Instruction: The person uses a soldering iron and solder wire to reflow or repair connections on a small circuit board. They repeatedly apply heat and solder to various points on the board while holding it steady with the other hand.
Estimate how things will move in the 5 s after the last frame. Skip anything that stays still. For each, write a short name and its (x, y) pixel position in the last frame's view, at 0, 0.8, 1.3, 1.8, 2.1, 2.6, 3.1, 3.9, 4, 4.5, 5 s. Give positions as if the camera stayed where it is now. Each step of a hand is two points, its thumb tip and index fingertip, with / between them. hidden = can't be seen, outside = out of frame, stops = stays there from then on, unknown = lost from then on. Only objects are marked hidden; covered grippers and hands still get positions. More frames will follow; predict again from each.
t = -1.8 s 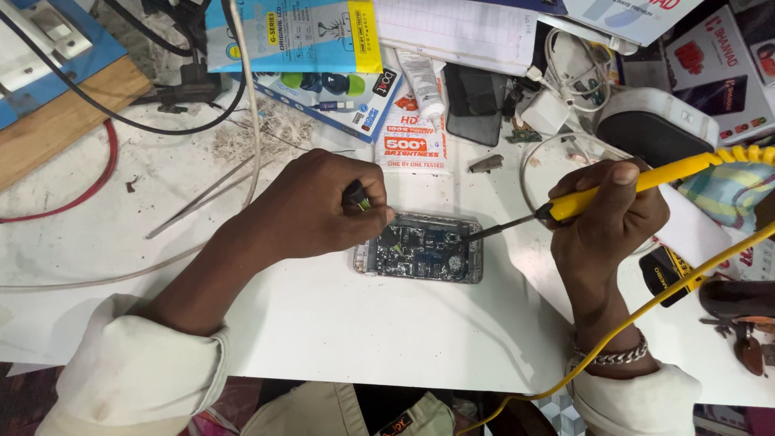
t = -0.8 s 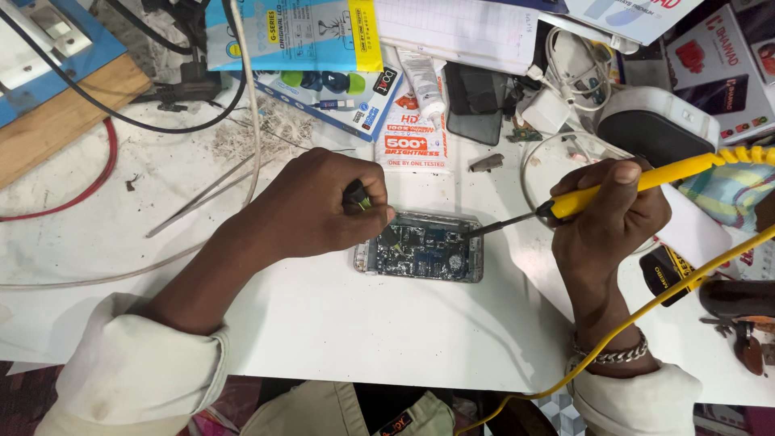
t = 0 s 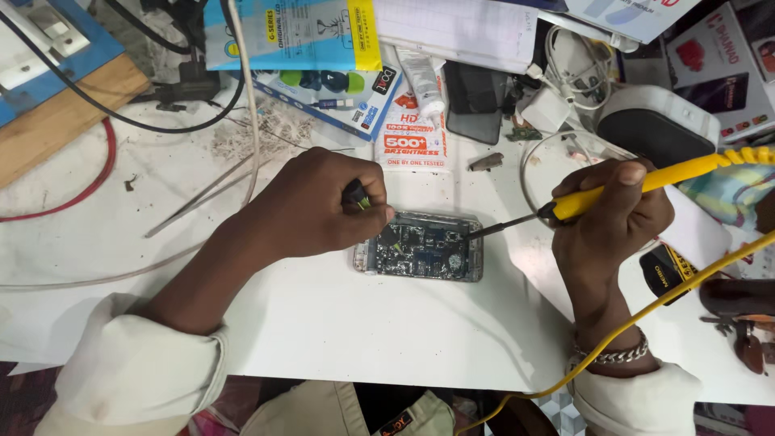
right hand: (637, 167)/(591, 193) (633, 170)/(582, 193) (633, 171)/(580, 193) (632, 170)/(579, 194) (634, 164)/(578, 189) (636, 154)/(583, 184) (633, 161)/(578, 186) stops

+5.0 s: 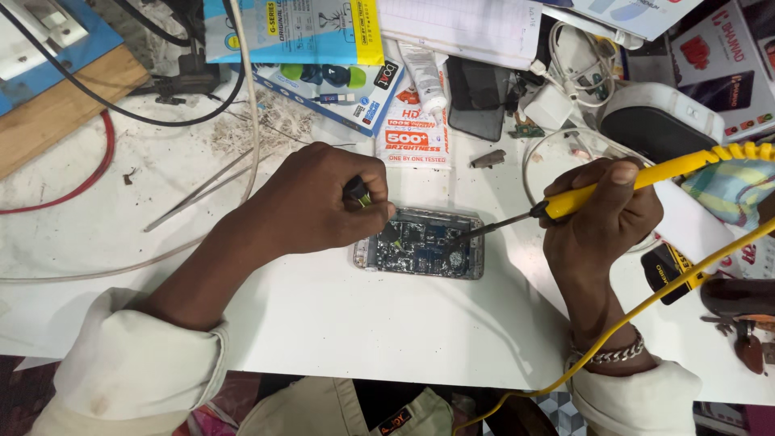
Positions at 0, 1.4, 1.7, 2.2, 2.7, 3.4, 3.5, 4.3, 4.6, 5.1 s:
yellow soldering iron: (589, 194) (582, 196) (582, 196) (579, 195) (578, 199) (576, 199) (576, 199) (568, 196) stops
right hand: (633, 171)/(580, 190) (619, 173)/(575, 192) (622, 175)/(575, 193) (615, 178)/(569, 192) (617, 179)/(571, 194) (612, 183)/(572, 195) (613, 186)/(573, 193) (600, 195)/(573, 181) stops

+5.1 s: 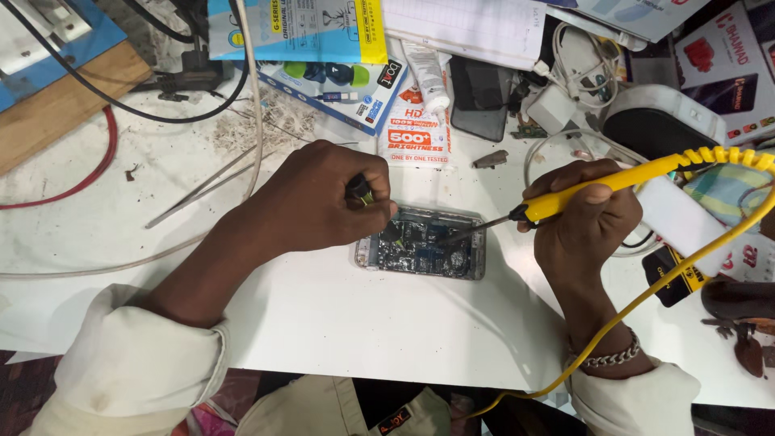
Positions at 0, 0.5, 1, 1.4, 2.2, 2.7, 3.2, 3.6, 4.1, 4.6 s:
yellow soldering iron: (569, 196) (567, 195) (560, 200) (594, 193) (596, 196) stops
right hand: (604, 194)/(568, 185) (601, 194)/(566, 186) (592, 198)/(554, 193) (644, 181)/(590, 187) (636, 165)/(589, 193) (637, 168)/(587, 195) (636, 168)/(586, 195) (643, 168)/(591, 195) (636, 170)/(586, 197) (637, 173)/(582, 200)

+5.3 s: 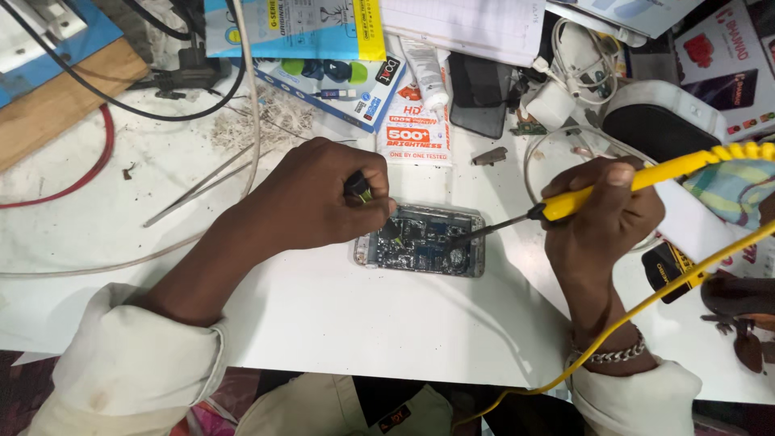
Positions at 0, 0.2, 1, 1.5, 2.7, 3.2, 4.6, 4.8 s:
left hand: (386, 213)/(372, 206) (389, 213)/(373, 205) (388, 214)/(372, 207) (388, 214)/(372, 207) (387, 215)/(384, 205) (391, 214)/(387, 194) (391, 212)/(389, 204) (390, 203)/(383, 196)
right hand: (630, 170)/(577, 194) (628, 172)/(576, 194) (633, 175)/(581, 193) (636, 173)/(577, 191) (595, 188)/(565, 185) (595, 191)/(565, 187) (612, 200)/(575, 191) (609, 203)/(574, 193)

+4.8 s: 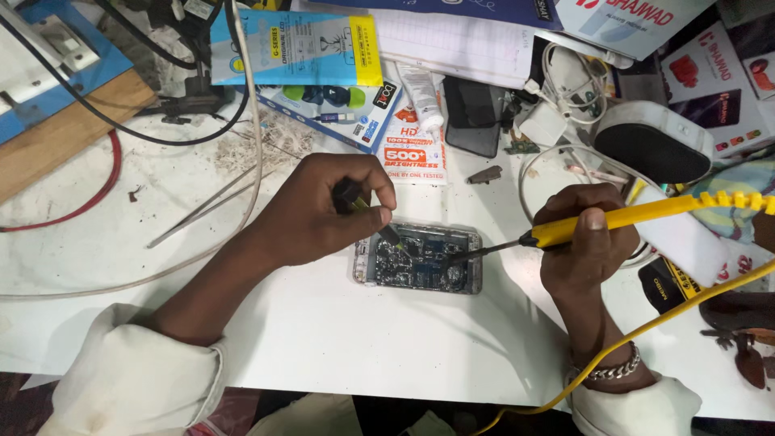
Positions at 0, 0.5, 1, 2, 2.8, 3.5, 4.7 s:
yellow soldering iron: (581, 225) (581, 227) (589, 238) (545, 223) (544, 225) (545, 225) (543, 237)
small black and green screwdriver: (364, 211) (378, 204) (384, 206) stops
left hand: (387, 219)/(380, 213) (395, 226)/(388, 218) (401, 226)/(383, 216) (398, 224)/(379, 218) (404, 222)/(385, 218) stops
right hand: (599, 217)/(567, 207) (598, 215)/(564, 209) (605, 225)/(590, 201) (547, 234)/(527, 209) (545, 221)/(526, 214) (557, 228)/(531, 215) (540, 221)/(526, 227)

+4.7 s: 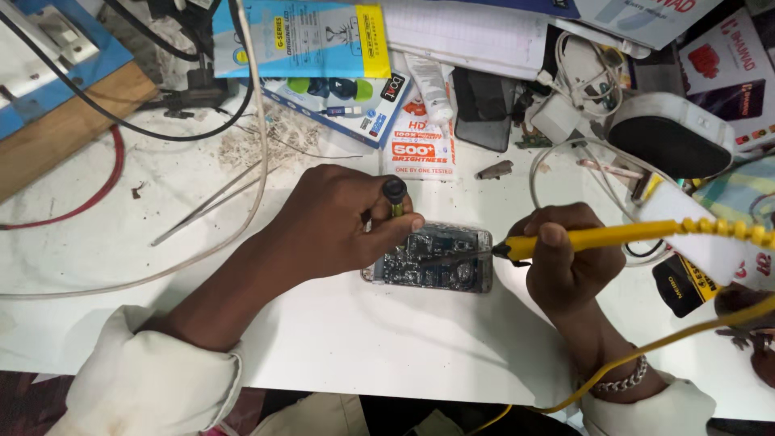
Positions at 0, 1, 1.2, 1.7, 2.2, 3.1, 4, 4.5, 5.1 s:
yellow soldering iron: (557, 242) (560, 236) (560, 234) (565, 237) (561, 238) (557, 242) (544, 250) (543, 252) (541, 262)
left hand: (415, 227)/(378, 227) (418, 230)/(378, 234) (420, 232)/(381, 232) (418, 231)/(375, 233) (419, 231)/(380, 232) (418, 231)/(397, 227) (413, 230)/(394, 222) (414, 230)/(394, 221) (418, 229)/(382, 230)
right hand: (555, 226)/(539, 231) (566, 228)/(544, 224) (564, 227)/(544, 223) (569, 239)/(540, 225) (569, 245)/(540, 225) (563, 232)/(541, 230) (549, 256)/(532, 231) (545, 267)/(536, 233) (531, 285)/(527, 242)

